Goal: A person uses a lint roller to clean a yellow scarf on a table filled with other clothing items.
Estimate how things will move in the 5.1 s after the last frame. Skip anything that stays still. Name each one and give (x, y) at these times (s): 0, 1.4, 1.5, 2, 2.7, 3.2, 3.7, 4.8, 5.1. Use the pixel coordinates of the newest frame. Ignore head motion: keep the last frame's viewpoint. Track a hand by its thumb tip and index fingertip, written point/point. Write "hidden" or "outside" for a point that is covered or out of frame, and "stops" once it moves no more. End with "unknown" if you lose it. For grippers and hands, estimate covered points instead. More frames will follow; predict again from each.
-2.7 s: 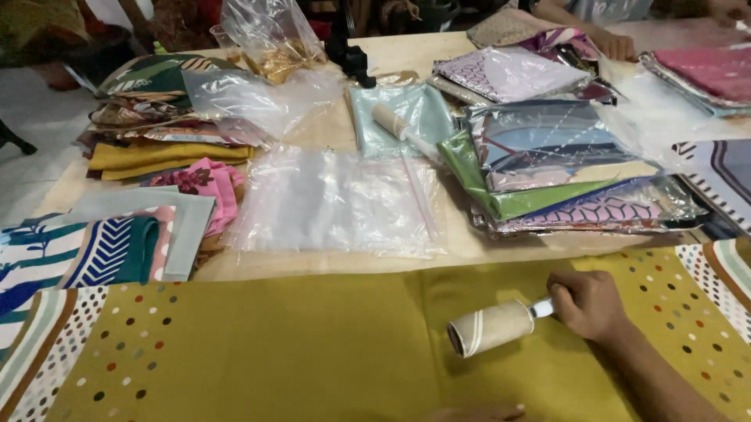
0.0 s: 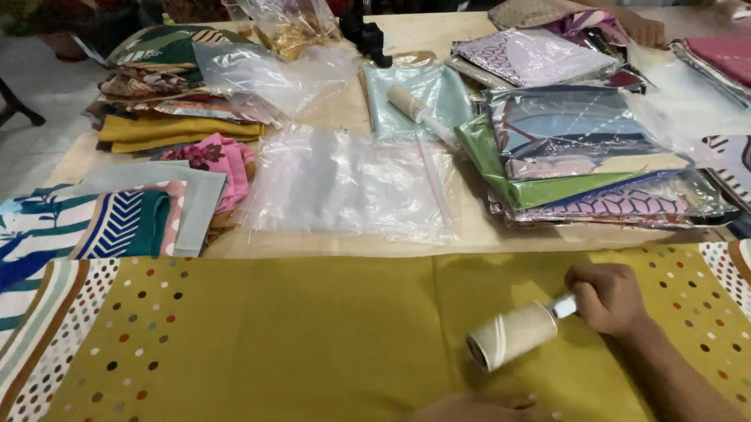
lint roller with white handle: (519, 333) (514, 290) (516, 273) (526, 326) (514, 293) (515, 298) (511, 287) (513, 288) (513, 275)
right hand: (581, 282)/(574, 289) (595, 275)/(590, 286) (601, 271)/(590, 280) (589, 278)/(586, 289) (590, 273)/(582, 281) (588, 274)/(580, 281) (585, 272)/(580, 283) (591, 273)/(581, 279) (595, 267)/(582, 272)

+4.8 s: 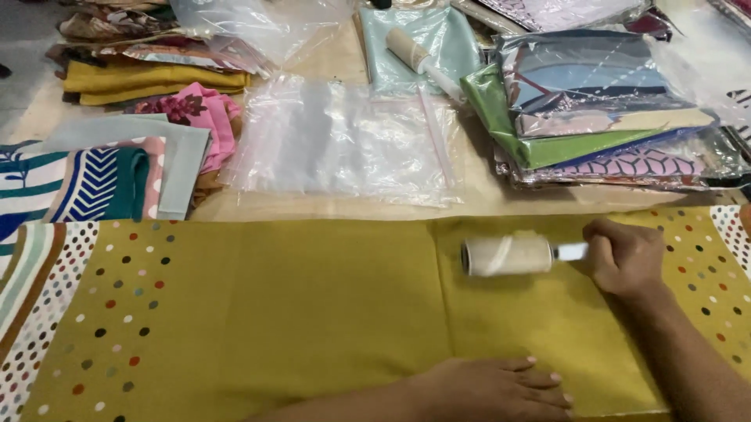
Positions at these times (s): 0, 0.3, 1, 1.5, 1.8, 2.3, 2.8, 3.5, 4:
lint roller with white handle: (515, 254) (516, 242) (529, 291) (514, 226) (509, 234) (525, 307) (509, 216) (507, 233) (471, 279)
left hand: (526, 419)/(566, 416) outside/(567, 413) outside/(566, 418) outside/(570, 417) outside/(568, 417) (528, 419)/(568, 417) outside/(568, 414) (548, 376)/(581, 366) (429, 231)/(443, 220)
right hand: (599, 240)/(587, 246) (603, 234)/(588, 239) (596, 245)/(580, 255) (597, 231)/(585, 243) (591, 228)/(580, 242) (592, 249)/(581, 255) (593, 227)/(580, 234) (595, 225)/(586, 226) (552, 277)/(559, 313)

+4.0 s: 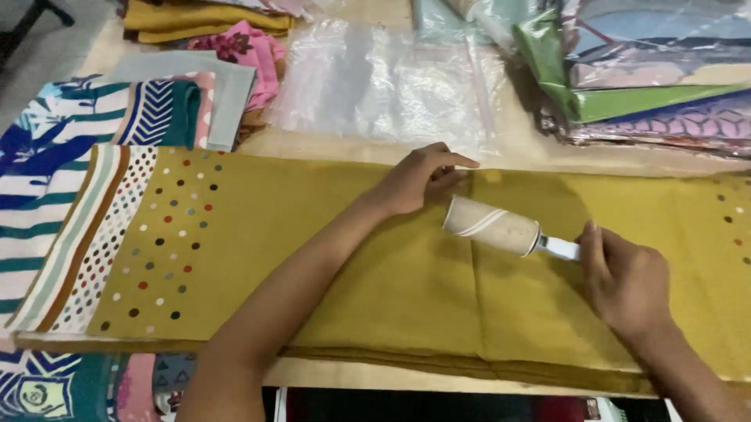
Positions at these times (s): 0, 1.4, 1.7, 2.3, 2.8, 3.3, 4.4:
lint roller with white handle: (500, 230) (479, 306) (483, 302) (485, 252) (494, 341) (481, 266) (479, 302)
left hand: (462, 177)/(478, 167) (461, 187)/(472, 179) (463, 186)/(468, 183) stops
right hand: (586, 231)/(587, 268) (566, 270)/(566, 289) (572, 270)/(575, 292) (572, 249)/(581, 282) (558, 268)/(573, 298) (563, 256)/(575, 290) (559, 262)/(563, 286)

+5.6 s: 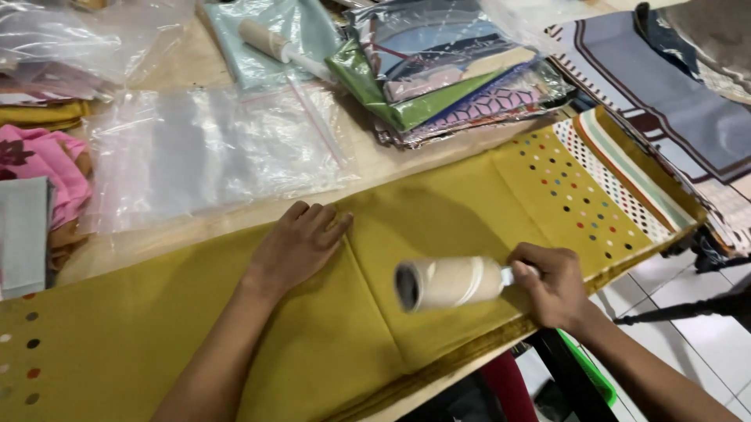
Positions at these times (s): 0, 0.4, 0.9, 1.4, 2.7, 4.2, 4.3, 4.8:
lint roller with white handle: (458, 281) (606, 234) (598, 251) (591, 187) (588, 138) (595, 138) (620, 132) (608, 134)
left hand: (331, 231)/(346, 215) (396, 284)/(400, 241) (413, 331)/(416, 289) (414, 330)/(417, 290) (409, 324)/(413, 289) (307, 247)/(284, 217) (307, 247)/(288, 230) (307, 248)/(294, 237)
right hand: (515, 265)/(512, 278) (643, 279)/(662, 307) (649, 286)/(665, 284) (624, 214)/(643, 242) (608, 172)/(620, 181) (615, 173)/(623, 185) (633, 169)/(631, 188) (630, 169)/(633, 182)

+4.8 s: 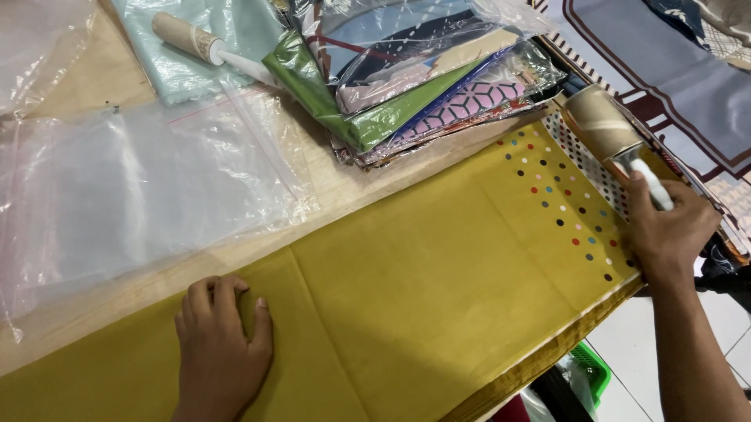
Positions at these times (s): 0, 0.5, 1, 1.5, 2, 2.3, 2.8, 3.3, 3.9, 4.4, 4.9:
lint roller with white handle: (608, 130) (591, 135) (603, 131) (545, 172) (472, 253) (548, 231) (506, 305) (444, 307) (381, 388) outside (385, 378)
right hand: (634, 173)/(637, 186) (618, 175)/(624, 194) (627, 178)/(626, 193) (598, 196)/(606, 194) (539, 313)/(553, 293) (580, 301)/(597, 272) (567, 374)/(572, 368) (521, 334)/(514, 325) (437, 348)/(456, 377) (441, 360)/(455, 384) (446, 340)/(457, 366)

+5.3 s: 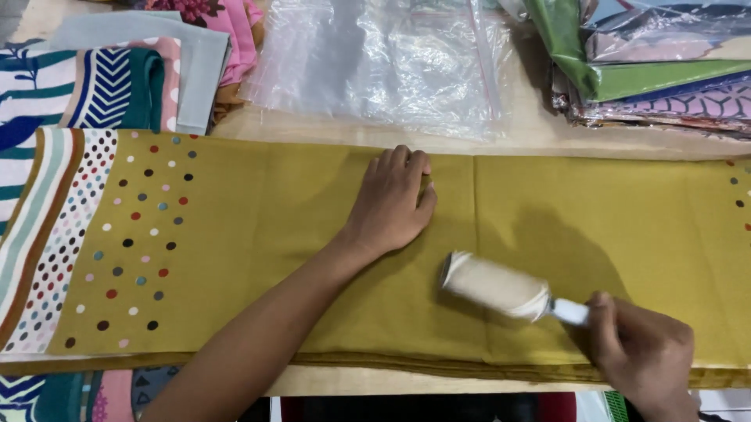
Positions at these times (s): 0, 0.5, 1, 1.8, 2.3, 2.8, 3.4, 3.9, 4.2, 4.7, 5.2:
lint roller with white handle: (505, 290) (498, 376) (509, 374) (565, 247) (313, 284) outside (63, 229) (4, 190) (110, 208) outside outside
left hand: (429, 187)/(423, 176) (429, 187)/(423, 176) (429, 187)/(424, 178) (401, 212)/(406, 212) (296, 364)/(278, 351) outside (49, 296)/(27, 296) (16, 266)/(2, 261) (78, 277)/(63, 263) (21, 268)/(10, 280) outside
right hand: (601, 304)/(589, 334) (582, 321)/(595, 357) (598, 323)/(584, 351) (596, 335)/(584, 331) (496, 300)/(494, 301) (490, 270)/(495, 295) (469, 172)/(489, 198) (478, 172)/(492, 196) (479, 170)/(491, 192) (479, 169)/(493, 193) (475, 163)/(484, 191)

